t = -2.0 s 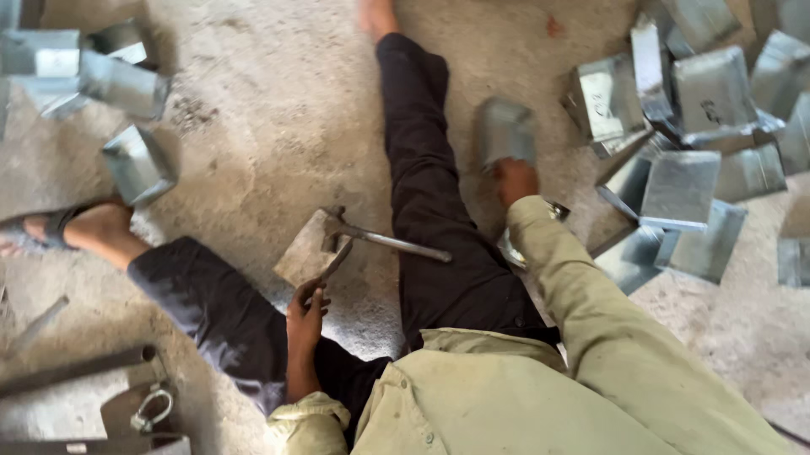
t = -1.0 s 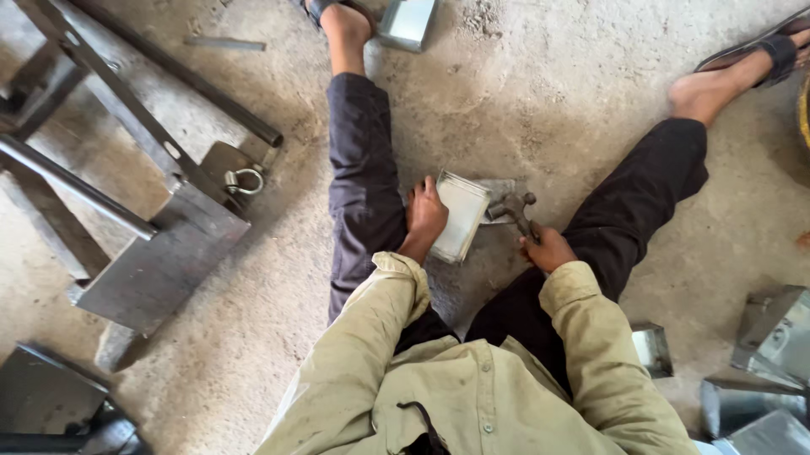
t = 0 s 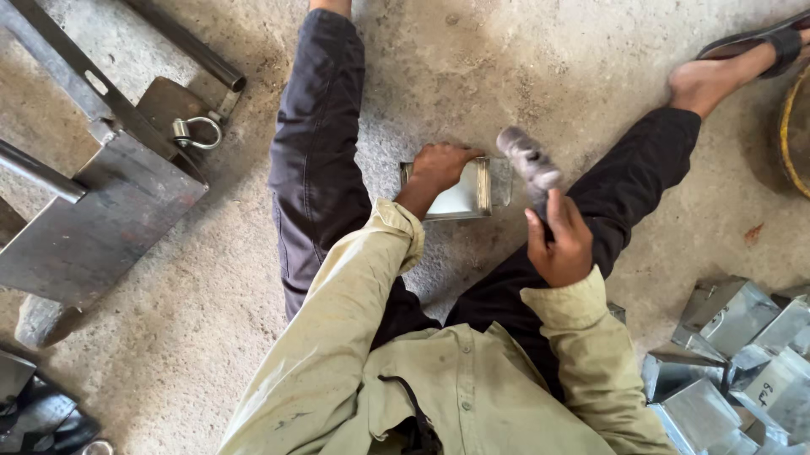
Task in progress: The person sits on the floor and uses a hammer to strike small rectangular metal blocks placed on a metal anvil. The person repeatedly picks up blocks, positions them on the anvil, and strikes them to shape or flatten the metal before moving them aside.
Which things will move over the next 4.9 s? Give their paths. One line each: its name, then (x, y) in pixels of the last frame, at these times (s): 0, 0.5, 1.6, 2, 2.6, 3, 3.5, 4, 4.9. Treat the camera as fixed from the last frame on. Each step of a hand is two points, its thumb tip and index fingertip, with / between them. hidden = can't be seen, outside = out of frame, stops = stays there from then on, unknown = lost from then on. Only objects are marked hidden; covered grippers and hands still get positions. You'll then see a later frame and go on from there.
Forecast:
ball-peen hammer: (535, 181) (547, 180) (647, 184) (553, 168) (519, 176) (538, 180) (489, 178) (565, 173) (565, 184)
rectangular sheet-metal box: (451, 188) (453, 186) (450, 166) (445, 169) (444, 167) (488, 162) (490, 173) (474, 175) (461, 159)
left hand: (456, 155)/(483, 149) (455, 159)/(482, 150) (474, 165)/(473, 161) (469, 158)/(469, 154) (471, 159)/(470, 156) (465, 177)/(455, 152) (463, 181)/(448, 147) (445, 168)/(444, 139) (429, 160)/(430, 130)
right hand: (526, 208)/(546, 179) (546, 214)/(564, 178) (597, 233)/(639, 206) (543, 210)/(570, 178) (525, 208)/(545, 179) (523, 249)/(557, 201) (482, 221)/(498, 186) (550, 220)/(579, 187) (551, 228)/(570, 203)

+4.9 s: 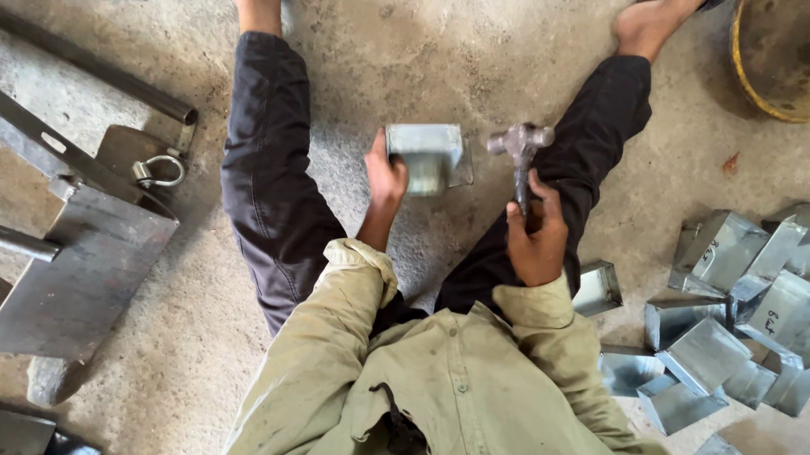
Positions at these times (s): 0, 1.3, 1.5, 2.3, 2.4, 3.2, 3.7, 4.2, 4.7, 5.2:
ball-peen hammer: (521, 162) (488, 169) (502, 153) (498, 191) (486, 196) (483, 192) (456, 190) (468, 191) (494, 173) (487, 161)
rectangular sheet-metal box: (424, 154) (432, 163) (437, 162) (400, 137) (395, 134) (410, 195) (412, 199) (416, 200) (408, 171) (408, 170)
left hand: (393, 160)/(388, 131) (430, 147)/(418, 160) (432, 149)/(420, 167) (426, 153)/(415, 148) (420, 159)/(417, 134) (410, 169)/(438, 146) (419, 167)/(441, 144) (419, 169)/(443, 148) (431, 166)/(436, 147) (430, 160)/(429, 149)
right hand: (514, 207)/(528, 179) (496, 198)/(507, 176) (497, 196)/(506, 176) (496, 224)/(506, 205) (484, 226)/(491, 212) (481, 221)/(490, 201) (475, 217)/(473, 192) (485, 213)/(480, 188) (493, 208)/(503, 190) (491, 192)/(501, 171)

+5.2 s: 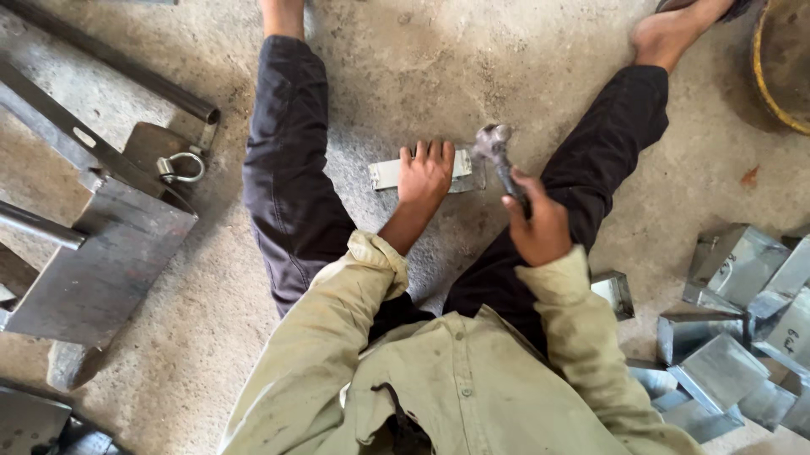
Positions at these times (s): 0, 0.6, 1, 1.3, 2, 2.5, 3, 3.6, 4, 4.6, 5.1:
ball-peen hammer: (500, 162) (515, 167) (515, 160) (496, 176) (489, 167) (492, 192) (507, 190) (510, 171) (501, 174) (505, 202) (509, 209)
rectangular sheet-metal box: (420, 169) (421, 170) (420, 169) (422, 169) (421, 169) (417, 169) (414, 178) (422, 172) (425, 167) (454, 156) (429, 152)
left hand: (443, 159)/(442, 148) (443, 156)/(441, 152) (443, 155)/(442, 149) (443, 155)/(441, 149) (444, 158)/(442, 154) (440, 142)/(439, 118) (453, 155)/(435, 167) (459, 139)/(441, 160) (459, 142)/(445, 157) (417, 158)/(421, 151) (439, 149)/(437, 150)
right hand: (504, 193)/(514, 172) (513, 205)/(528, 184) (512, 201)/(526, 181) (496, 205)/(506, 185) (499, 191)/(509, 172) (488, 221)/(501, 202) (500, 228)/(515, 208) (502, 208)/(518, 187) (499, 214)/(511, 191) (498, 256)/(517, 230) (498, 256)/(513, 234)

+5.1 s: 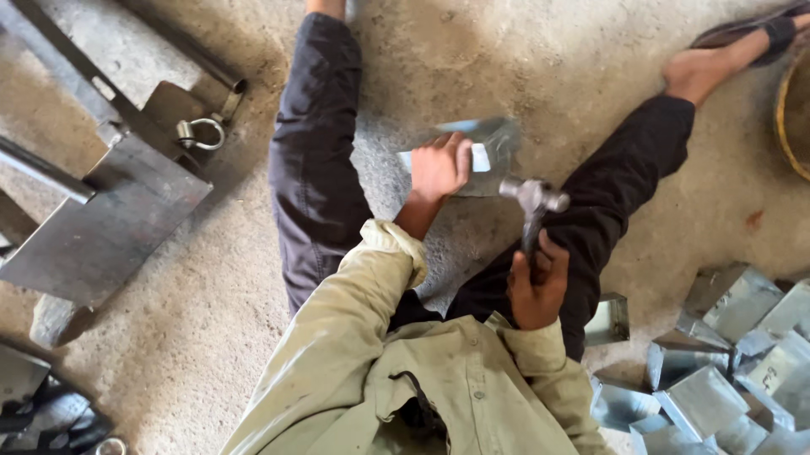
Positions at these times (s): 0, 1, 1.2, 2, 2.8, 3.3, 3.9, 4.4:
ball-peen hammer: (533, 215) (506, 198) (508, 194) (487, 185) (467, 194) (463, 186) (494, 161) (496, 190)
rectangular sheet-metal box: (453, 152) (436, 171) (408, 113) (434, 141) (435, 144) (432, 140) (436, 146) (415, 141)
left hand: (464, 150)/(461, 150) (408, 140)/(417, 123) (370, 120)/(359, 106) (412, 160)/(414, 146) (422, 169)/(420, 153) (422, 170)/(420, 155) (428, 161)/(416, 148) (425, 145)/(411, 110)
right hand: (516, 259)/(533, 240) (496, 225)/(511, 211) (499, 225)/(513, 213) (482, 214)/(496, 197) (478, 210)/(486, 196) (483, 199)/(495, 186) (501, 183)/(514, 181) (482, 217)/(487, 221)

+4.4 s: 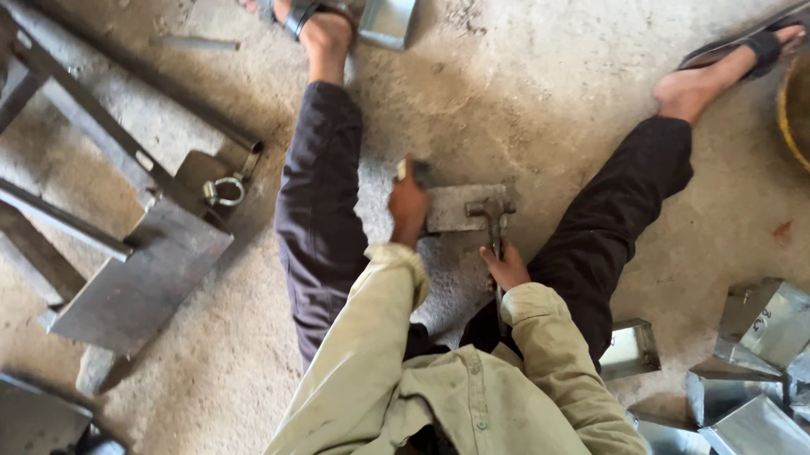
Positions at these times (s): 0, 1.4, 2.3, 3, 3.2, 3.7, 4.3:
ball-peen hammer: (494, 222) (488, 251) (484, 242) (537, 215) (515, 213) (515, 198) (518, 218)
rectangular sheet-metal box with black lettering: (626, 349) (625, 343) (437, 228) (454, 218) (454, 219) (454, 215) (452, 198)
left hand: (422, 184)/(407, 153) (449, 231)/(450, 223) (419, 200)/(416, 181) (448, 190)/(470, 175) (453, 189)/(477, 179) (456, 190)/(479, 180) (469, 194)/(483, 175)
right hand: (482, 249)/(487, 252) (612, 358)/(627, 364) (488, 242)/(483, 264) (519, 240)/(517, 239) (508, 235)/(521, 217) (516, 232)/(529, 209) (516, 242)/(523, 233)

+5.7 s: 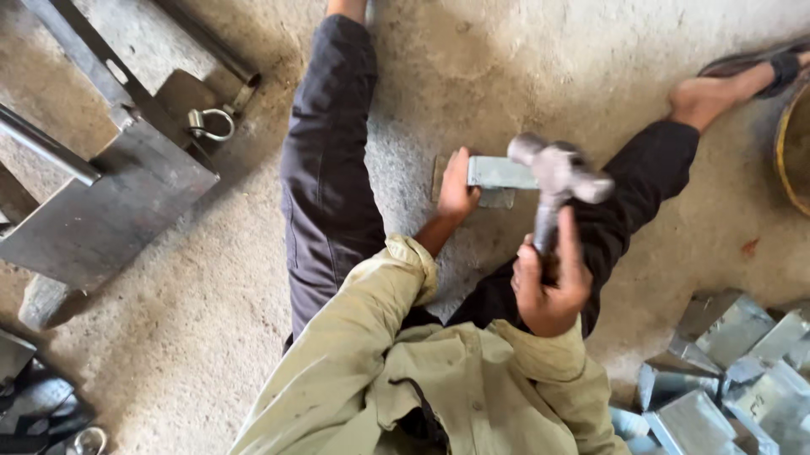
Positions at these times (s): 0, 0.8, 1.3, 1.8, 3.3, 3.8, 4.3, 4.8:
ball-peen hammer: (554, 196) (521, 181) (514, 214) (547, 190) (557, 200) (521, 190) (546, 213) (571, 230)
rectangular sheet-metal box with black lettering: (502, 174) (480, 172) (454, 175) (458, 181) (457, 177) (455, 185) (459, 183) (506, 173)
left hand: (472, 187)/(472, 160) (455, 171)/(453, 149) (438, 157)/(438, 125) (440, 157)/(452, 125) (482, 162)/(467, 168) (479, 169)/(465, 177) (484, 159)/(469, 168) (464, 174)/(465, 170)
right hand: (527, 247)/(562, 207) (515, 223)/(532, 191) (507, 245)/(522, 224) (530, 234)/(547, 214) (544, 230)/(563, 212) (527, 222)/(537, 205) (540, 252)/(558, 230) (541, 275)/(579, 259)

